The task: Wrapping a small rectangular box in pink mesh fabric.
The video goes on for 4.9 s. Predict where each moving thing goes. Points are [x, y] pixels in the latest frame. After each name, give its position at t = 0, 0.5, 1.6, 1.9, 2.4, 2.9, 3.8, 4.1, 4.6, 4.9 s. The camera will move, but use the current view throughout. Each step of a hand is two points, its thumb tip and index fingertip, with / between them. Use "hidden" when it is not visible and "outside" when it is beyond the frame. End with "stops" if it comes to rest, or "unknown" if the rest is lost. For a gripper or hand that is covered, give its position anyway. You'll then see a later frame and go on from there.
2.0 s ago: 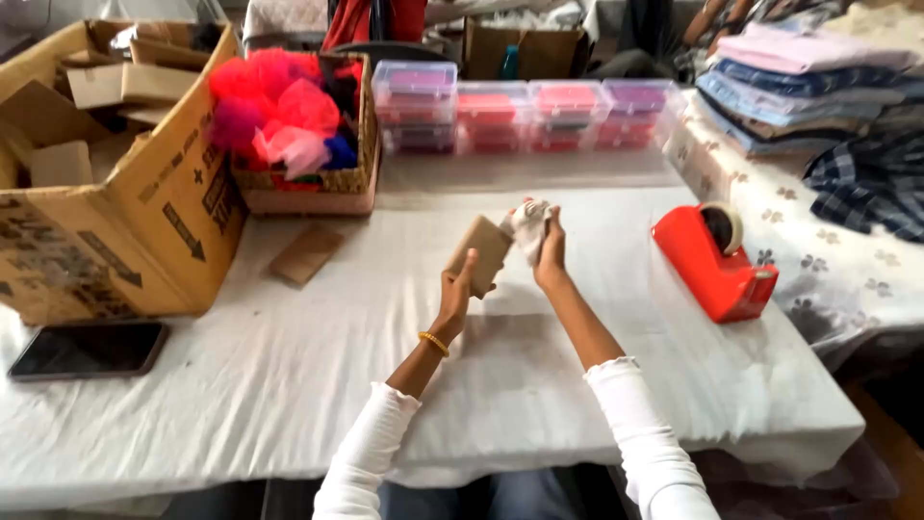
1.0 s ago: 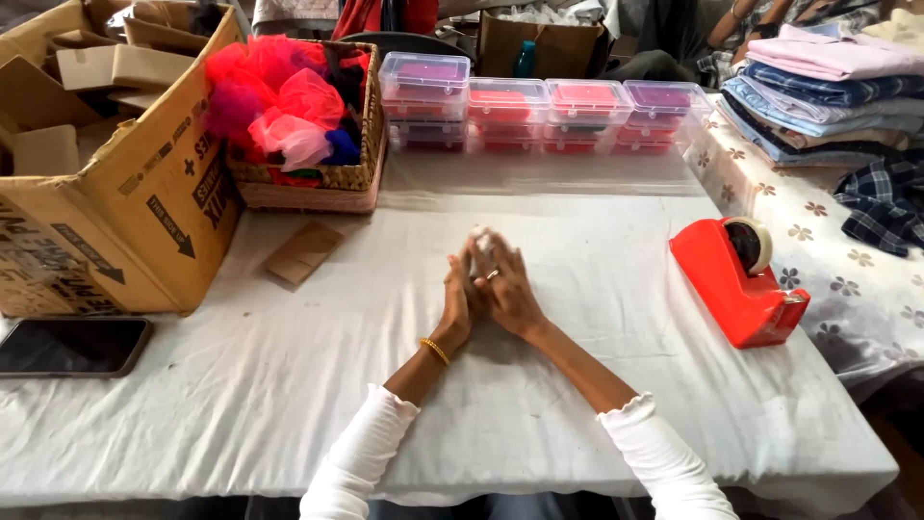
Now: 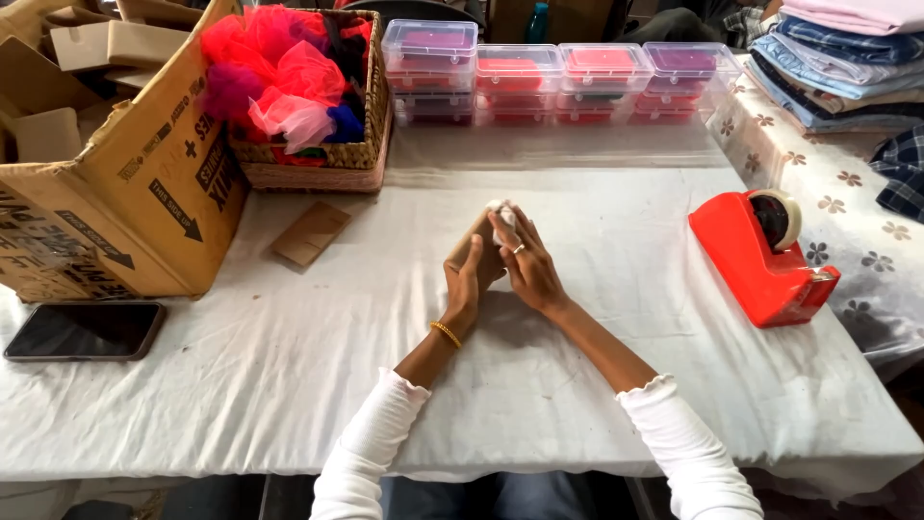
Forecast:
small brown cardboard box: [478, 247] [506, 270] [513, 258] [485, 229] [479, 237] [512, 263] [484, 241] [514, 251] [523, 265] [502, 261]
small white cloth: [502, 222] [524, 232] [542, 224] [477, 244] [482, 247] [519, 254] [479, 251] [514, 248] [547, 238] [520, 229]
left hand: [479, 235]/[487, 227] [513, 255]/[523, 255] [483, 243]/[512, 231] [435, 238]/[485, 228] [446, 240]/[467, 223] [484, 247]/[516, 244] [440, 246]/[488, 238] [488, 252]/[517, 254] [531, 283]/[536, 259] [504, 269]/[513, 260]
right hand: [504, 242]/[497, 212] [529, 229]/[517, 229] [549, 217]/[544, 202] [474, 271]/[461, 236] [482, 274]/[479, 234] [508, 247]/[516, 223] [479, 276]/[467, 245] [504, 250]/[502, 217] [549, 215]/[552, 220] [510, 245]/[502, 226]

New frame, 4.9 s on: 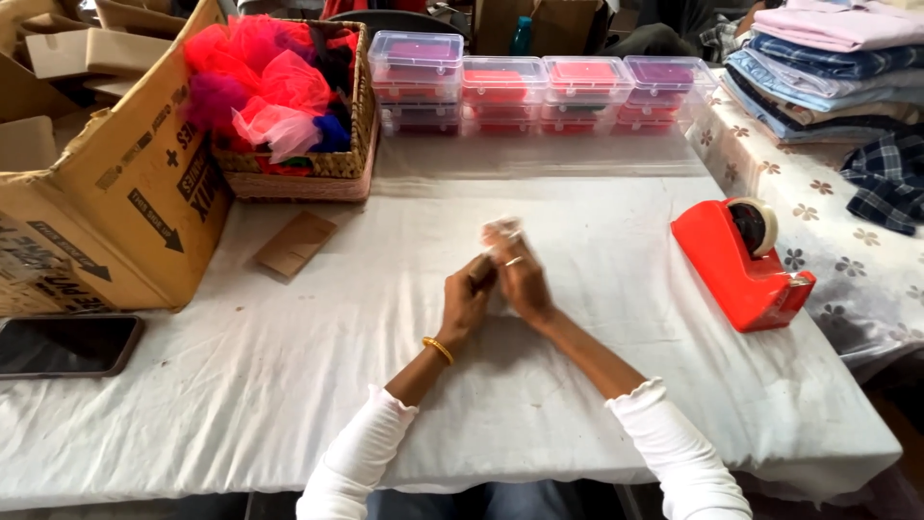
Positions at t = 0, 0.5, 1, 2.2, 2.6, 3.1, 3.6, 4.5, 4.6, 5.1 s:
small brown cardboard box: [488, 267] [492, 263] [484, 265] [493, 247] [470, 229] [496, 254] [466, 240] [475, 239] [470, 234] [503, 266]
small white cloth: [505, 235] [506, 240] [501, 230] [517, 220] [464, 252] [516, 230] [507, 245] [470, 247] [453, 266] [500, 252]
left hand: [490, 275]/[499, 266] [496, 276]/[498, 257] [492, 261]/[497, 251] [472, 255]/[491, 242] [436, 246]/[479, 237] [493, 266]/[499, 246] [456, 246]/[440, 238] [452, 245]/[480, 229] [445, 242]/[476, 243] [479, 260]/[510, 257]
right hand: [496, 251]/[488, 232] [504, 248]/[496, 229] [505, 248]/[496, 222] [507, 237]/[524, 203] [459, 285]/[459, 245] [514, 231]/[516, 204] [501, 244]/[511, 224] [470, 273]/[477, 231] [452, 291]/[454, 246] [480, 270]/[498, 224]

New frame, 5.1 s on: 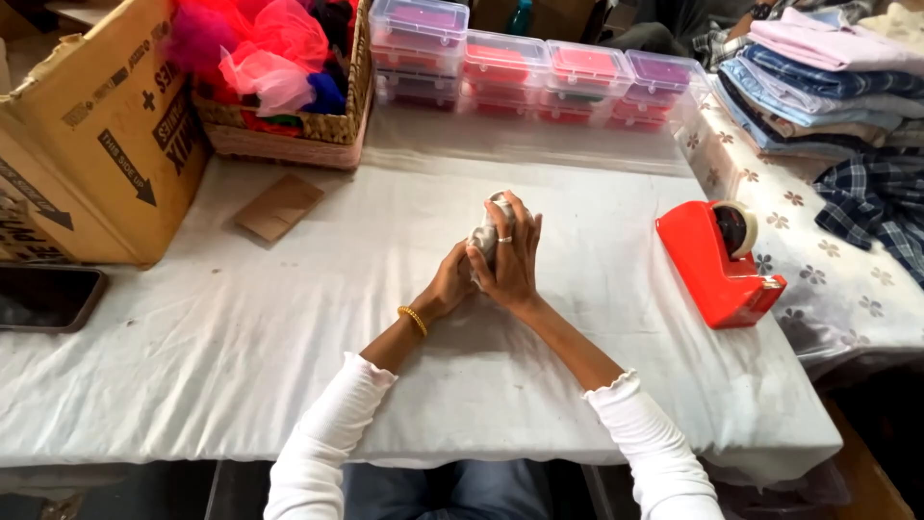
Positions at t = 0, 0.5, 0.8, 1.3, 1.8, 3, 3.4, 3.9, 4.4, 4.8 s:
small brown cardboard box: [489, 246] [494, 273] [462, 227] [478, 252] [477, 244] [471, 237] [474, 240] [455, 228] [462, 227] [446, 226]
small white cloth: [491, 230] [528, 216] [469, 216] [484, 215] [490, 219] [489, 225] [477, 229] [461, 244] [458, 249] [470, 245]
left hand: [467, 238]/[497, 237] [490, 252]/[515, 246] [436, 224]/[468, 222] [462, 231]/[487, 228] [463, 233]/[483, 228] [452, 235]/[467, 220] [449, 235]/[470, 230] [426, 229]/[450, 214] [434, 227]/[459, 215] [417, 223]/[441, 208]
right hand: [469, 246]/[490, 202] [519, 213]/[524, 207] [464, 246]/[480, 207] [486, 236]/[485, 218] [498, 225]/[495, 215] [492, 237]/[491, 218] [481, 241]/[477, 227] [472, 256]/[466, 243] [471, 260]/[464, 249] [482, 258]/[474, 245]

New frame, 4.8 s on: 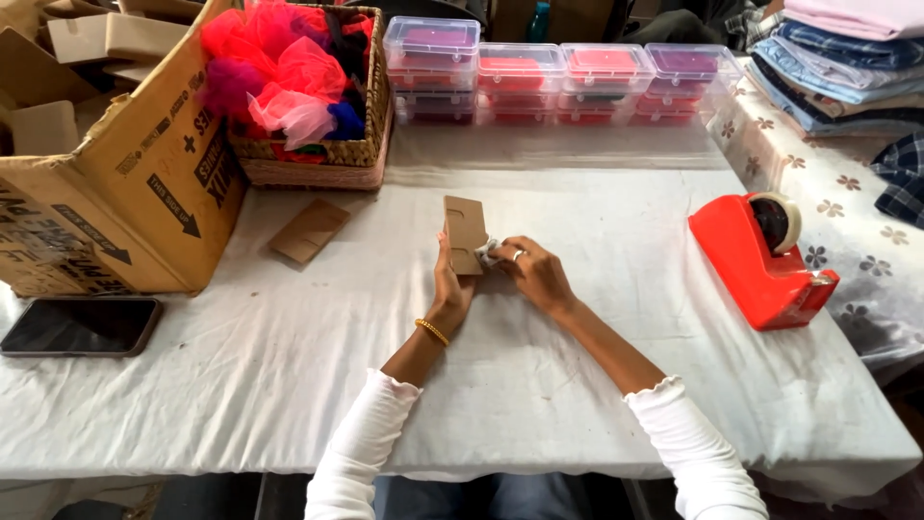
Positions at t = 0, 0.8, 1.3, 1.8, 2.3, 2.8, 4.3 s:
small brown cardboard box: [465, 235] [468, 232] [491, 241] [495, 250] [442, 234] [473, 241] [499, 251]
small white cloth: [489, 253] [483, 241] [526, 233] [530, 219] [464, 260] [482, 246] [512, 218]
left hand: [435, 235]/[460, 218] [458, 232]/[467, 232] [483, 244]/[479, 229] [486, 244]/[475, 225] [432, 236]/[428, 210] [452, 240]/[484, 239] [505, 263]/[502, 233]
right hand: [502, 265]/[494, 253] [489, 248]/[489, 235] [527, 222]/[532, 211] [523, 220]/[528, 209] [463, 267]/[463, 255] [482, 251]/[488, 236] [521, 230]/[518, 214]

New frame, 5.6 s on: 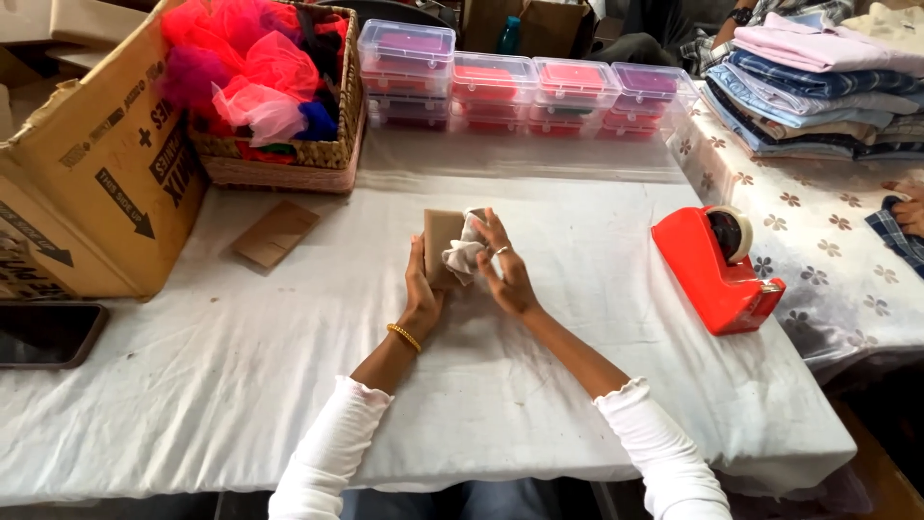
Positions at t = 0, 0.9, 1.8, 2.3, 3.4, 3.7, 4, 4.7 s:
small brown cardboard box: [448, 247] [461, 274] [454, 263] [463, 262] [457, 254] [467, 277] [463, 269] [465, 269]
small white cloth: [466, 248] [452, 250] [452, 237] [464, 236] [441, 259] [469, 247] [480, 237] [480, 228]
left hand: [409, 239]/[437, 229] [420, 247]/[462, 244] [430, 251]/[458, 236] [424, 252]/[465, 242] [408, 250]/[450, 235] [436, 260]/[471, 255] [417, 254]/[458, 242] [430, 254]/[460, 238]
right hand: [480, 253]/[478, 218] [462, 246]/[450, 229] [464, 259]/[454, 228] [444, 270]/[455, 222] [430, 289]/[431, 250] [461, 264]/[460, 236] [483, 247]/[480, 222] [483, 244]/[490, 216]

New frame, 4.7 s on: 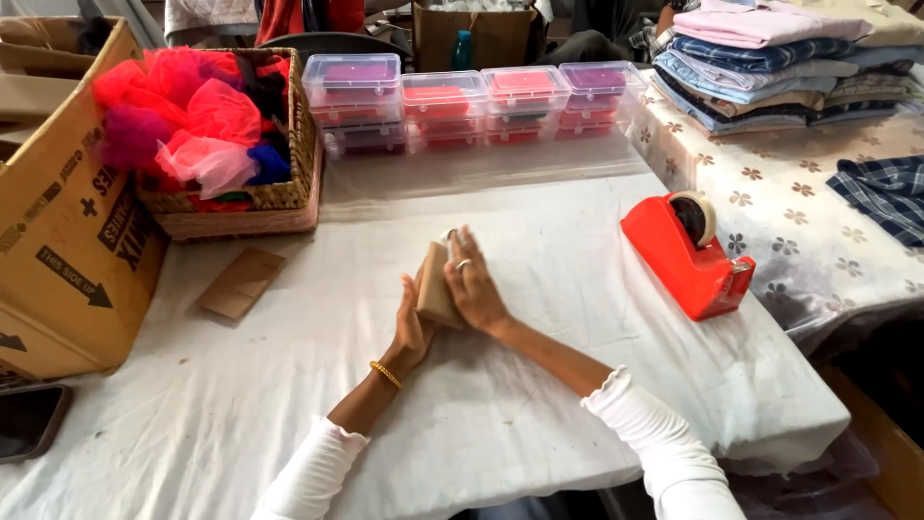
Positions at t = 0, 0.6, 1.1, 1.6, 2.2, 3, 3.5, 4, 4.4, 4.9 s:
small brown cardboard box: [439, 286] [451, 295] [441, 257] [428, 283] [444, 307] [446, 274] [453, 304] [434, 301] [438, 272] [440, 282]
small white cloth: [449, 243] [451, 255] [470, 272] [428, 249] [430, 265] [432, 268] [459, 246] [437, 254] [428, 292] [457, 247]
left hand: [400, 276]/[431, 255] [426, 282]/[457, 264] [453, 283]/[441, 260] [398, 269]/[425, 244] [412, 298]/[445, 272] [406, 278]/[437, 249] [416, 290]/[468, 288] [391, 285]/[441, 267] [380, 280]/[428, 256] [399, 271]/[449, 271]
right hand: [454, 259]/[458, 229] [449, 263]/[441, 245] [469, 241]/[463, 248] [420, 287]/[416, 244] [423, 292]/[412, 262] [406, 316]/[414, 256] [453, 254]/[444, 233] [413, 293]/[426, 238] [402, 327]/[418, 270] [454, 248]/[453, 219]

